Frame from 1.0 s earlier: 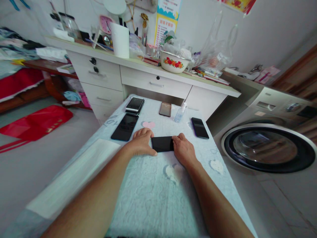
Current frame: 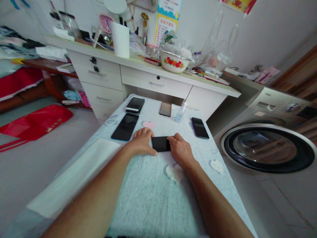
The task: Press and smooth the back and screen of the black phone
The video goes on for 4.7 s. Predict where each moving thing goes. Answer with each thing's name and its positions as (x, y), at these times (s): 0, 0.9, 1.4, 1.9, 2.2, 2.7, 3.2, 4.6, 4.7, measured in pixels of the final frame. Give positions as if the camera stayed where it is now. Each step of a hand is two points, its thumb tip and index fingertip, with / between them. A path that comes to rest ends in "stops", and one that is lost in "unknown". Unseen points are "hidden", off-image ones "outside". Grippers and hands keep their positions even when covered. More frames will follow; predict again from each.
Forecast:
right hand: (171, 141)/(168, 140) (181, 137)/(180, 139) (180, 137)/(179, 140) (176, 138)/(175, 141) (170, 139)/(169, 141) (165, 145)/(162, 144) (166, 140)/(163, 140) (182, 136)/(180, 139) (182, 136)/(181, 139)

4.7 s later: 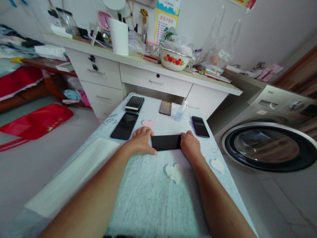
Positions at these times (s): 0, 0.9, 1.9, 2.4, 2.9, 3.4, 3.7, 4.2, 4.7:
right hand: (182, 135)/(181, 138) (171, 137)/(170, 139) (164, 140)/(161, 140) (171, 137)/(170, 139) (180, 135)/(179, 138) (183, 138)/(181, 140) (181, 140)/(178, 140) (171, 141)/(169, 142) (169, 143)/(165, 142)

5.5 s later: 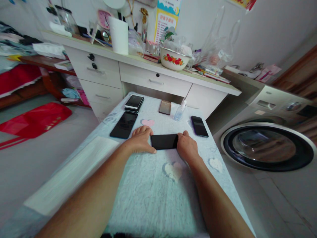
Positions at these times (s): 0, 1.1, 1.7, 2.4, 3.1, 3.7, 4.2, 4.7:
right hand: (182, 138)/(179, 139) (174, 142)/(171, 141) (166, 147)/(162, 146) (174, 143)/(170, 141) (185, 141)/(181, 141) (184, 141)/(181, 142) (175, 142)/(171, 140) (178, 140)/(176, 140)

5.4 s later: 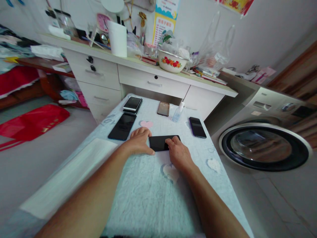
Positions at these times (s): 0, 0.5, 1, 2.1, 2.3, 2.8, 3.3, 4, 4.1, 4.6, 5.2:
right hand: (171, 145)/(166, 142) (163, 148)/(157, 145) (166, 143)/(162, 139) (180, 138)/(177, 138) (179, 138)/(176, 137) (171, 139)/(167, 137) (160, 142)/(156, 140) (178, 138)/(175, 137) (179, 138)/(176, 137) (181, 138)/(178, 138) (178, 140)/(175, 138)

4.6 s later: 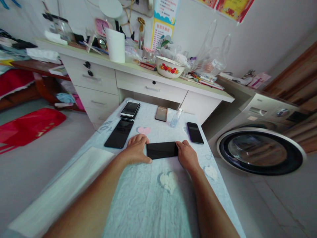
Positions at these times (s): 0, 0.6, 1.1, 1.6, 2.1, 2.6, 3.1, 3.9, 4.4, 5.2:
right hand: (179, 145)/(175, 144) (175, 147)/(172, 145) (176, 149)/(174, 146) (173, 148)/(170, 148) (175, 149)/(172, 147) (172, 148)/(169, 148) (174, 149)/(171, 149) (159, 156)/(157, 157) (161, 152)/(159, 154) (166, 148)/(163, 149)

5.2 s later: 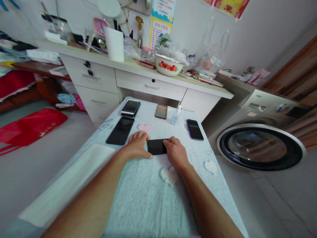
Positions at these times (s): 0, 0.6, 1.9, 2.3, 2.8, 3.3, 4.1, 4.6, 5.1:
right hand: (166, 144)/(163, 145) (176, 140)/(173, 142) (163, 142)/(161, 144) (172, 139)/(170, 141) (176, 139)/(174, 140) (177, 140)/(175, 141) (171, 140)/(170, 143) (160, 140)/(160, 144) (154, 142)/(153, 144)

